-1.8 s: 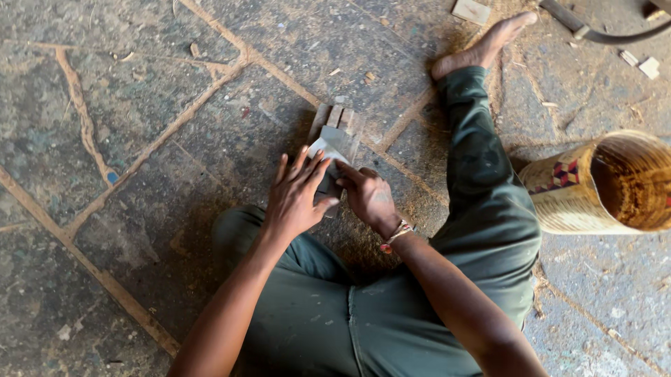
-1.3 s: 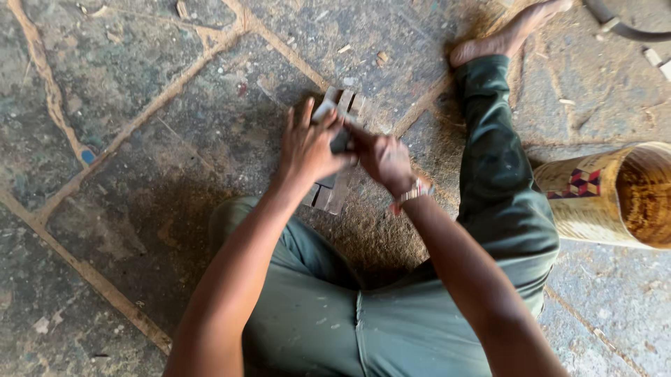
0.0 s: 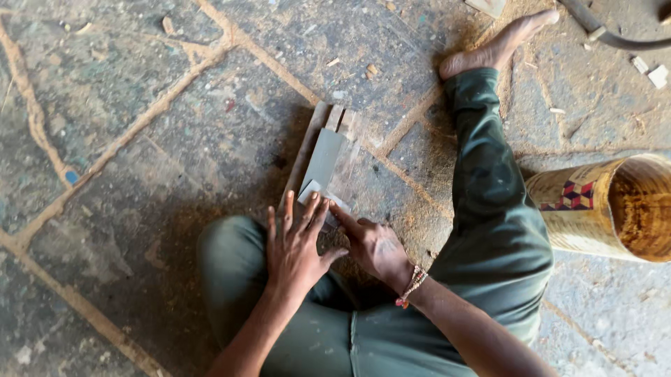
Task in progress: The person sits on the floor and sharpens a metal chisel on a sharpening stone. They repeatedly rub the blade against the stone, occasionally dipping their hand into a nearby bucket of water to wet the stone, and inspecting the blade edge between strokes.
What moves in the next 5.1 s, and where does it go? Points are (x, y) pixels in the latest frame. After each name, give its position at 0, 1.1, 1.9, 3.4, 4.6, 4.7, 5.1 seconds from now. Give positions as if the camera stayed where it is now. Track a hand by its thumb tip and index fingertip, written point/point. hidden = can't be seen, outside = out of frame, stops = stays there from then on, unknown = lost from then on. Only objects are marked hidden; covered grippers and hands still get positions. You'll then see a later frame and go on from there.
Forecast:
wide metal chisel with wooden handle: (352, 228) (360, 187) (352, 183) (357, 185) (397, 200) (407, 159) (395, 181)
left hand: (349, 238)/(325, 192) (331, 156)/(338, 160) (323, 158)/(325, 156) (330, 155)/(333, 157) (405, 176)/(380, 187) (420, 132)/(391, 157) (398, 160)/(375, 184)
right hand: (339, 228)/(337, 196) (352, 191)/(350, 161) (670, 186)/(659, 186) (442, 155)/(388, 142) (424, 217)/(424, 213) (426, 179)/(427, 165) (416, 196)/(412, 191)

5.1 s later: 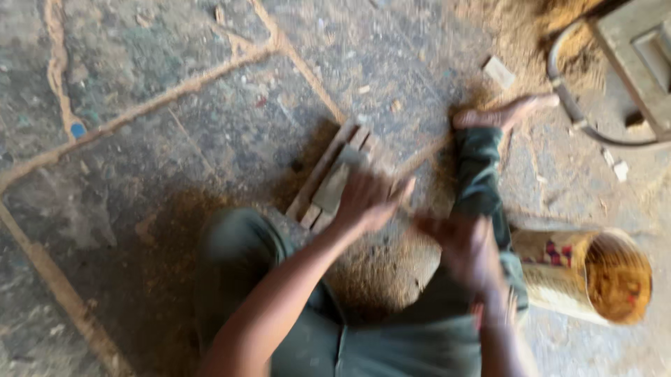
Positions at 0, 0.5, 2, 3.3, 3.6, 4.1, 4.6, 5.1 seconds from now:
wide metal chisel with wooden handle: (401, 207) (403, 194) (409, 182) (366, 218) (365, 214) (370, 199) (356, 203) (355, 200)
left hand: (405, 189)/(377, 207) (409, 168)/(382, 188) (424, 162)/(408, 176) (354, 205)/(344, 164) (351, 213)/(346, 166) (362, 215)/(344, 170) (342, 189)/(336, 153) (346, 176)/(341, 149)
right hand: (422, 224)/(418, 219) (428, 201)/(422, 201) (428, 168)/(429, 158) (362, 256)/(371, 258) (363, 223)/(381, 198) (353, 198)/(355, 171) (341, 195)/(341, 167) (342, 178)/(344, 169)

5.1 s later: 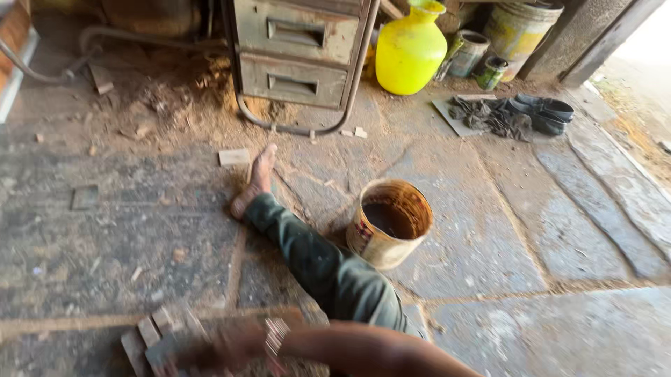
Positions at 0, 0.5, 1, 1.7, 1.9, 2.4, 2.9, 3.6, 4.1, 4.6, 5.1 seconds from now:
wide metal chisel with wooden handle: (225, 351) hidden hidden (220, 322) outside outside (239, 309) (250, 312) (250, 303) (245, 299) (239, 295)
right hand: (190, 355)/(189, 342) (184, 362)/(173, 334) (209, 360)/(188, 341) (204, 344)/(189, 336) outside/(203, 373) outside/(208, 369) (214, 306)/(211, 299) (226, 345)/(226, 331) (224, 320)/(211, 306) (206, 310)/(194, 298) (222, 313)/(227, 293)

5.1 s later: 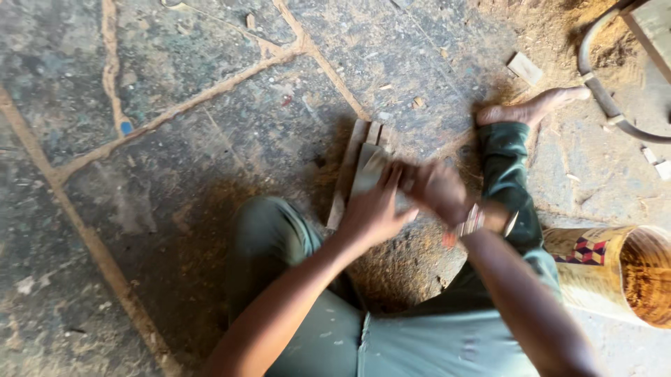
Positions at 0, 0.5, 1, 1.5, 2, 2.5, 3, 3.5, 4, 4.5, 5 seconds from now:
wide metal chisel with wooden handle: (430, 188) (440, 168) (401, 206) (388, 195) (400, 195) (401, 205) (407, 203) (429, 194) (436, 195) (434, 193) (442, 172)
left hand: (413, 213)/(392, 165) (409, 186)/(403, 149) (374, 215)/(361, 171) (381, 181)/(370, 142) (399, 180)/(387, 144) (399, 197)/(385, 160) (382, 205)/(369, 171) (405, 216)/(399, 176) (406, 232)/(390, 181) (409, 231)/(389, 180) (414, 195)/(405, 158)
right hand: (401, 184)/(415, 175) (402, 164)/(412, 144) (393, 185)/(388, 191) (368, 186)/(371, 163) (370, 184)/(373, 175) (371, 206)/(367, 192) (385, 198)/(387, 175) (422, 162)/(419, 171) (400, 200)/(400, 177) (402, 196)/(419, 190) (406, 164)/(421, 143)

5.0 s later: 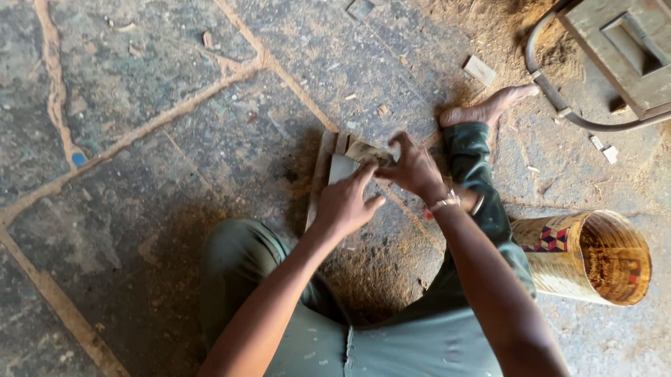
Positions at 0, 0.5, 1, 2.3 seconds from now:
wide metal chisel with wooden handle: (409, 175) (374, 209) (384, 188) (382, 220)
left hand: (383, 200)/(371, 163) (359, 220)/(343, 165) (363, 199)/(344, 172) (355, 182)/(351, 160)
right hand: (373, 169)/(386, 147) (369, 185)/(369, 188) (359, 185)/(352, 162) (367, 214)/(384, 188)

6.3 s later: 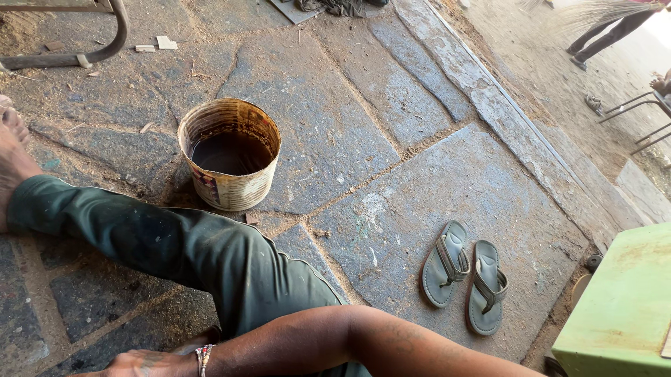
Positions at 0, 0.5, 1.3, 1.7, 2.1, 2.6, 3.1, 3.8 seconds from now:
wide metal chisel with wooden handle: (168, 356) (170, 355) outside outside outside outside outside outside
right hand: outside outside outside outside outside outside outside/(67, 370) outside/(68, 368)

